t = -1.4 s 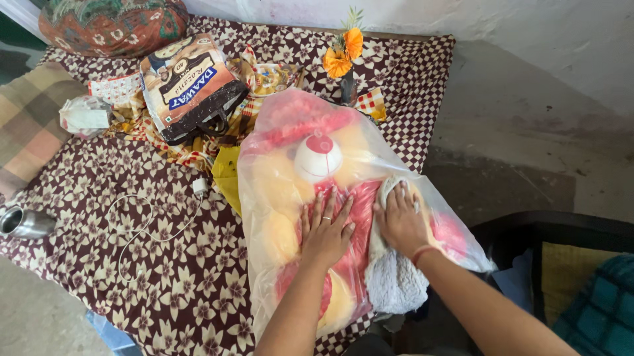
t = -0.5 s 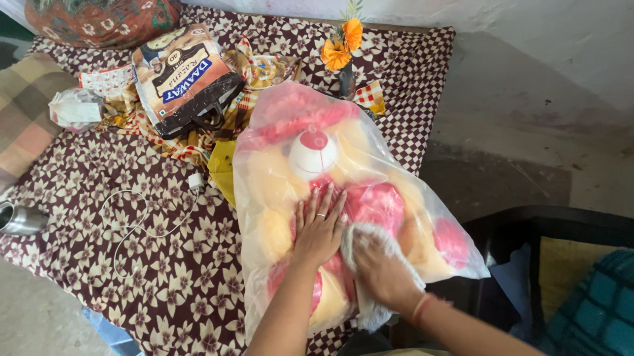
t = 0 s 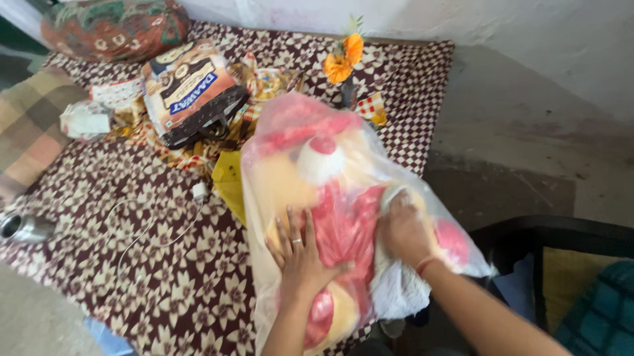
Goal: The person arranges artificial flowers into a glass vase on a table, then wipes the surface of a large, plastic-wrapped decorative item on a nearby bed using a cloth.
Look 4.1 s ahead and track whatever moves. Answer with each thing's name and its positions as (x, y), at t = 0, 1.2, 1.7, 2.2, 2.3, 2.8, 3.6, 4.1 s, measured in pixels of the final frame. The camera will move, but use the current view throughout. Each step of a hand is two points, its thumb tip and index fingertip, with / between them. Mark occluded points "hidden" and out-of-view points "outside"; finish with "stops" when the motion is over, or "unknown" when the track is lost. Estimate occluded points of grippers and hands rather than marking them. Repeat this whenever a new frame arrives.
plastic-wrapped teddy bear: (334, 213) (348, 215) (347, 221) (343, 220) stops
white wiping cloth: (399, 260) (394, 250) (384, 269) (378, 270) (397, 269) (377, 274) (408, 265) (400, 275)
left hand: (349, 267)/(307, 213) (316, 231)/(282, 223) (313, 230)/(282, 218) (305, 232)/(285, 220) stops
right hand: (374, 230)/(379, 214) (359, 248)/(354, 233) (356, 269)/(342, 245) (349, 262)/(341, 248) (381, 241)/(374, 229) (361, 255)/(348, 239) (405, 234)/(395, 215) (394, 254)/(381, 229)

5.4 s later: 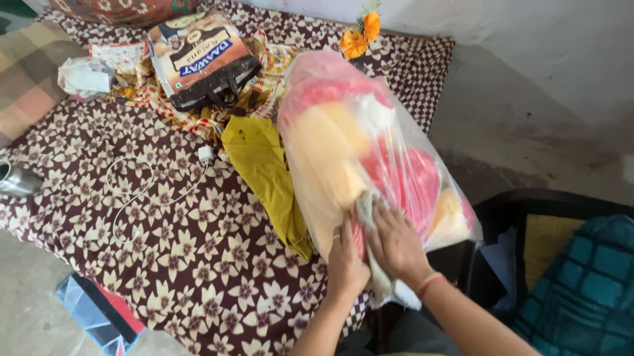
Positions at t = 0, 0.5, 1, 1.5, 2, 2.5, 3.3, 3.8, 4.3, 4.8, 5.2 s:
white wiping cloth: (381, 252) (390, 247) (401, 258) (415, 253) (464, 235) (397, 237) (436, 276) (431, 278) (416, 271) (411, 249) (443, 263)
left hand: (363, 251)/(347, 214) (379, 242)/(355, 200) (390, 262)/(354, 206) (388, 284)/(364, 197) (391, 265)/(371, 200) (381, 253)/(374, 198) (381, 231)/(376, 198) (373, 228)/(376, 190) (382, 216)/(383, 187) (376, 219)/(385, 183) (375, 211)/(377, 180)
right hand: (370, 234)/(374, 209) (383, 223)/(390, 201) (395, 236)/(384, 216) (411, 240)/(401, 216) (476, 228)/(469, 207) (407, 239)/(392, 220) (437, 266)/(418, 244) (443, 273)/(427, 248) (418, 280)/(404, 256) (399, 255)/(391, 235) (450, 249)/(442, 235)

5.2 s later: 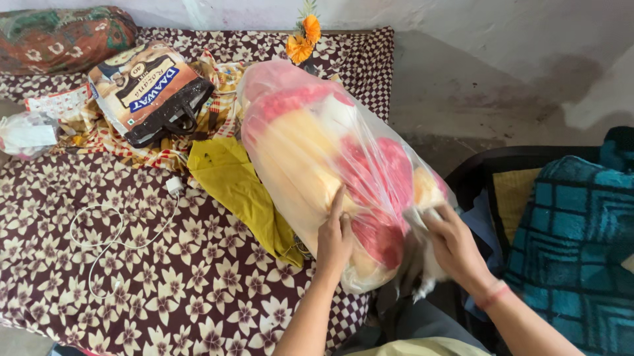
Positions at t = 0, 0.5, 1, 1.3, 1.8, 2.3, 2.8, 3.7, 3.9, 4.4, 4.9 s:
plastic-wrapped teddy bear: (335, 173) (331, 177) (332, 176) (334, 170) (342, 176) (336, 177) (338, 180) (336, 179) (337, 183) (334, 186) (330, 193)
white wiping cloth: (421, 249) (403, 285) (381, 246) (378, 257) (392, 237) (404, 253) (402, 268) (409, 275) (426, 243) (375, 252) (396, 294)
left hand: (347, 214)/(342, 183) (342, 211)/(330, 186) (342, 215)/(333, 187) (342, 210)/(334, 184) (349, 211)/(344, 180) (345, 213)/(336, 185) (346, 212)/(335, 183) (335, 217)/(320, 188) (331, 239)/(318, 213) (328, 249)/(328, 233) (310, 251)/(312, 240)
right hand: (424, 234)/(415, 223) (423, 276)/(405, 258) (363, 238)/(365, 219) (363, 262)/(360, 248) (380, 225)/(378, 214) (391, 234)/(380, 222) (391, 254)/(388, 244) (423, 268)/(413, 254) (420, 245)/(419, 223) (358, 254)/(356, 232) (394, 262)/(393, 262)

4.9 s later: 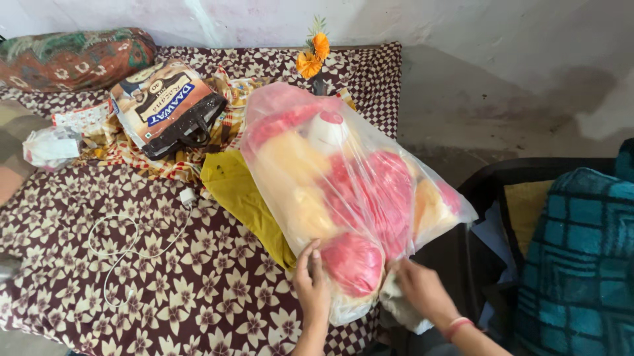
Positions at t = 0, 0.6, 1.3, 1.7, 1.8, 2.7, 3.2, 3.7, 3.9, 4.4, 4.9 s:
plastic-wrapped teddy bear: (339, 196) (299, 218) (297, 222) (297, 223) (296, 222) (296, 218) (296, 218) (296, 216) (296, 217) (295, 219) (303, 211)
white wiping cloth: (401, 299) (424, 284) (413, 273) (404, 266) (401, 284) (395, 281) (393, 280) (397, 269) (407, 266) (393, 297) (412, 300)
left hand: (317, 252)/(319, 241) (215, 266)/(198, 250) (349, 247)/(341, 205) (349, 252)/(339, 205) (348, 251)/(340, 205) (350, 251)/(344, 204) (350, 252)/(344, 205) (350, 252)/(344, 205) (350, 252)/(345, 205) (351, 255)/(347, 207) (361, 250)/(349, 208)
right hand: (400, 267)/(399, 266) (418, 253)/(426, 238) (391, 282)/(375, 260) (386, 284)/(373, 257) (380, 300)/(364, 276) (398, 296)/(377, 279) (403, 292)/(386, 277) (404, 288)/(387, 270) (405, 281)/(390, 263) (405, 297)/(388, 282) (408, 278)/(403, 265)

